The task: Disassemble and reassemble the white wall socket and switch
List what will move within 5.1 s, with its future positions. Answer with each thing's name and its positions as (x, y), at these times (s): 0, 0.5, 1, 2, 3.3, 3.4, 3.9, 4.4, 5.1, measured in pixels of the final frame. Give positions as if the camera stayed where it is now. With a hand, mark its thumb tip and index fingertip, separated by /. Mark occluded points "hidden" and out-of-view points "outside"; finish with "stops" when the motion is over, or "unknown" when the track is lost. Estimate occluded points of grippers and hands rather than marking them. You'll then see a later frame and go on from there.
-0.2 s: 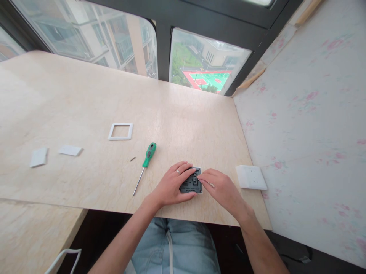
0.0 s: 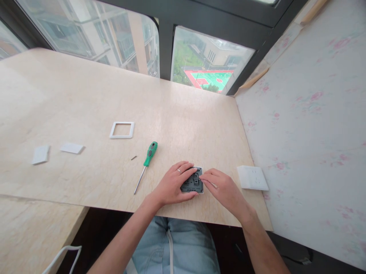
small metal screw: (134, 158) (134, 158) (134, 158) (134, 158) hidden hidden (147, 159) (186, 175) (185, 176)
left hand: (197, 194)/(200, 170) (197, 194)/(199, 170) (198, 194)/(199, 168) (198, 196)/(199, 168) (129, 159)/(135, 152) (129, 159)/(135, 153) (147, 160)/(148, 158) (179, 177)/(188, 176) (179, 176)/(187, 177)
right hand: (204, 180)/(198, 181) (203, 182)/(198, 183) (199, 190)/(199, 169) (197, 196)/(200, 171) (196, 192)/(203, 167) stops

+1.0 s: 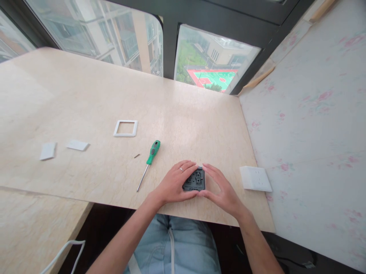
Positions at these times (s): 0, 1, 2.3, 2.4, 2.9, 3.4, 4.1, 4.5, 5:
small metal screw: (137, 156) (137, 156) hidden hidden (151, 157) (188, 174) (188, 175) hidden hidden
left hand: (200, 193)/(201, 167) (200, 196)/(201, 167) (132, 156)/(138, 150) (132, 157)/(138, 152) (150, 158)/(151, 156) (182, 175)/(190, 175) (181, 175)/(190, 175) (180, 176)/(190, 176) (184, 181)/(192, 176)

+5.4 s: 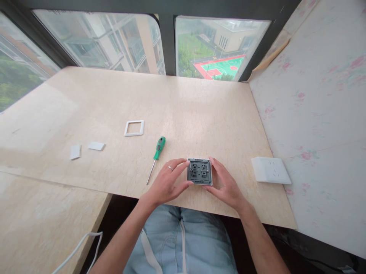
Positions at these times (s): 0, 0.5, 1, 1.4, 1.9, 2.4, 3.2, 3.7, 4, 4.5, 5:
green-handled screwdriver: (157, 155) (157, 155) (157, 155) (156, 156) (150, 157) (206, 206) (243, 246) (236, 209) (229, 192) (223, 173) (221, 170)
left hand: (190, 182)/(192, 163) (199, 190)/(191, 156) (200, 192)/(192, 155) (197, 191)/(192, 164) (196, 188)/(192, 160) (194, 179)/(187, 155) (191, 174)/(186, 155) (190, 174)/(185, 155) stops
right hand: (204, 184)/(211, 158) (217, 176)/(217, 158) (163, 139)/(170, 131) (149, 148)/(154, 141) (154, 136)/(158, 131) (224, 172)/(199, 161) (243, 220)/(231, 192) (237, 192)/(227, 163) (233, 177)/(221, 152) (224, 160)/(216, 142) (223, 160)/(216, 144)

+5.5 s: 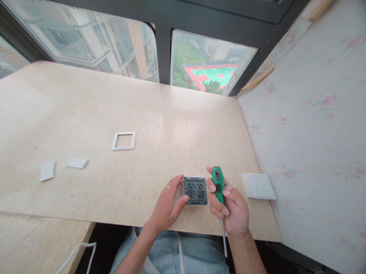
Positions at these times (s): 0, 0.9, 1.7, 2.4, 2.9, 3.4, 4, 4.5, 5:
green-handled screwdriver: (221, 199) (217, 204) (220, 210) (226, 223) (226, 229) (224, 234) (222, 244) (223, 256) (222, 249)
right hand: (222, 190)/(213, 171) (217, 194)/(209, 176) (219, 198)/(211, 184) (228, 208)/(217, 186) (226, 216)/(220, 202) (223, 223)/(215, 203) (222, 233)/(214, 207) (223, 247)/(215, 215) (219, 230)/(215, 228)

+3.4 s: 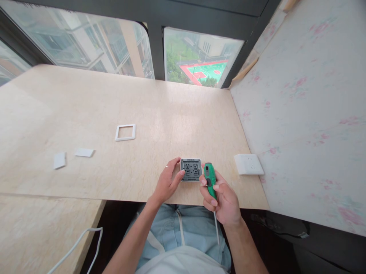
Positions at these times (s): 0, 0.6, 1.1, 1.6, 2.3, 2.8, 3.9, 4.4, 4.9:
green-handled screwdriver: (212, 193) (211, 200) (212, 209) (211, 205) (211, 208) (211, 211) (209, 208) (212, 200) (214, 198)
right hand: (212, 186)/(206, 171) (210, 193)/(204, 175) (212, 203)/(206, 181) (209, 191)/(206, 191) (217, 188)/(205, 188) (215, 192)/(205, 192) (211, 189)/(202, 187) (220, 175)/(204, 175) (220, 175)/(208, 178)

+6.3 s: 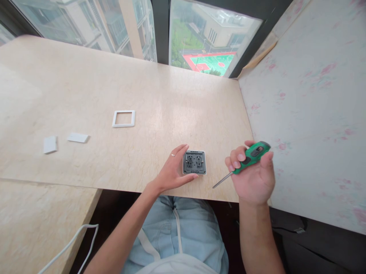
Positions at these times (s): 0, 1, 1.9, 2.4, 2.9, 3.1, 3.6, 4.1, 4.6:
green-handled screwdriver: (243, 164) (227, 142) (226, 143) (228, 142) (227, 143) (226, 143) (223, 146) (224, 149) (223, 150)
left hand: (197, 176)/(191, 145) (203, 175)/(204, 151) stops
right hand: (268, 148)/(249, 144) (227, 140)/(237, 125) (226, 142)/(237, 126) (229, 139)/(239, 125) (228, 140)/(238, 126) (228, 140)/(237, 127) (217, 148)/(234, 133) (214, 154)/(236, 139) (206, 159)/(236, 139)

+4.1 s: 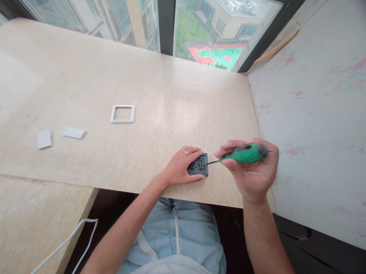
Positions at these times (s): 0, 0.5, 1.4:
right hand: (221, 161)/(251, 147) (212, 166)/(249, 146) (246, 166)/(236, 145)

